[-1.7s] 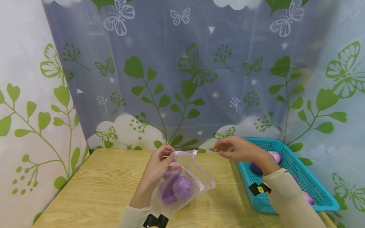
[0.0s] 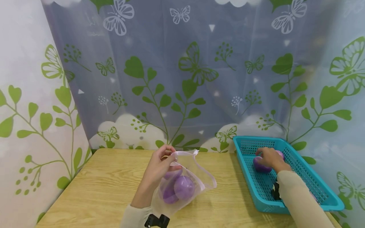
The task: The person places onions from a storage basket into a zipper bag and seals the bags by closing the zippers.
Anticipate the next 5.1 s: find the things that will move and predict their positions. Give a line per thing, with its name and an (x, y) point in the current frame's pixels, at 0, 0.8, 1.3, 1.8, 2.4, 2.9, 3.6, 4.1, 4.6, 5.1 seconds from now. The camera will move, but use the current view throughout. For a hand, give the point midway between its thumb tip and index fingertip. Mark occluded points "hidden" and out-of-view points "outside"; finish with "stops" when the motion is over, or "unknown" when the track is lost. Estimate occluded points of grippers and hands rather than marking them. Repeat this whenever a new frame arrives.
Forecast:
purple onion with pale patch: (261, 165) (261, 164) (261, 165) (262, 167) (262, 166) (257, 154) (234, 147) (218, 153) (204, 160) (198, 164)
right hand: (253, 155) (253, 159) (251, 159) (252, 159) (252, 158) (247, 147) (228, 142) (212, 148) (200, 156) (194, 159)

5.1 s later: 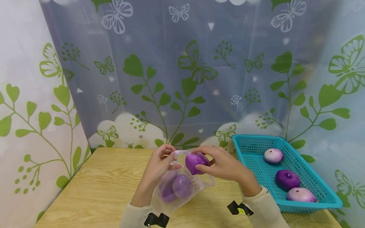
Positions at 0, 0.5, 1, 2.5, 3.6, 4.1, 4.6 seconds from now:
purple onion with pale patch: (197, 163) (194, 163) (193, 164) (184, 179) (189, 182) (190, 185) (192, 187)
right hand: (193, 158) (192, 156) (191, 157) (191, 167) (212, 152) (216, 150) (223, 148)

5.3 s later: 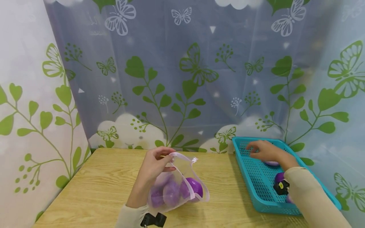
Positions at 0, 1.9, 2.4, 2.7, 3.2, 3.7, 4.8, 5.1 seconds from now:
purple onion with pale patch: (192, 189) (188, 196) (189, 199) (189, 199) (193, 192) stops
pale lilac onion: (272, 162) (269, 158) (267, 158) (267, 158) (264, 158) (262, 158) (257, 164) (255, 164)
small light purple onion: (163, 179) (166, 179) (167, 180) (168, 180) (168, 181) stops
left hand: (176, 152) (177, 159) (178, 163) (179, 163) (177, 160) (180, 160) stops
right hand: (244, 151) (267, 154) (265, 153) (264, 154) (261, 157) (260, 154) (255, 155) (252, 156)

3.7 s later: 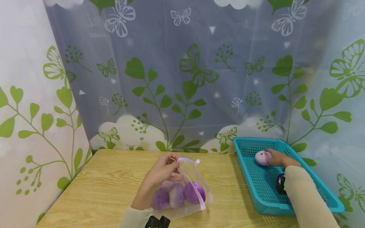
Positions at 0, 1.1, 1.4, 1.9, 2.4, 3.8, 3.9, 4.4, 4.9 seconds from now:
clear zipper bag: (181, 189) (182, 189) (182, 189) (183, 191) (184, 196) (174, 196) stops
purple onion with pale patch: (194, 193) (194, 193) (194, 193) (201, 196) (218, 204) stops
pale lilac onion: (263, 158) (258, 165) (257, 165) (256, 166) (256, 166) (239, 162) (238, 171) (237, 195) (235, 209)
small light purple onion: (168, 184) (167, 184) (168, 184) (170, 181) (177, 180) stops
left hand: (180, 161) (181, 160) (181, 160) (180, 158) (187, 161) (213, 179) (213, 180) (210, 181) (208, 180)
right hand: (261, 155) (256, 155) (253, 157) (250, 159) (250, 159) (234, 157) (232, 165) (233, 189) (230, 197)

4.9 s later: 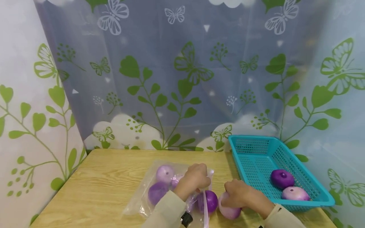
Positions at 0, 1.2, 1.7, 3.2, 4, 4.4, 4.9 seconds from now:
clear zipper bag: (170, 194) (185, 188) (183, 185) (182, 184) (182, 187) stops
purple onion with pale patch: (207, 201) (195, 187) (193, 186) hidden hidden hidden hidden
pale lilac onion: (229, 206) (211, 172) (204, 172) (190, 190) (186, 193) stops
small light purple onion: (165, 174) (175, 182) (174, 181) hidden hidden hidden hidden
left hand: (203, 177) (191, 159) (188, 156) (181, 154) (180, 159) stops
right hand: (225, 193) (207, 165) (202, 165) (204, 165) (208, 169) (210, 170) (218, 166)

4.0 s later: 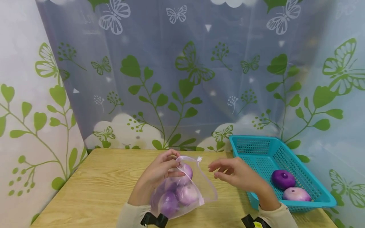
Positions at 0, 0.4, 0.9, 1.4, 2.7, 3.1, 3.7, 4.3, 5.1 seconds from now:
dark purple onion: (283, 179) (283, 179) (283, 179) (283, 179) (283, 179) (282, 179) (277, 178) (271, 175) (259, 158)
right hand: (210, 169) (211, 170) (219, 166) (228, 161) (269, 160) (274, 167) (268, 168) (261, 166) (249, 152)

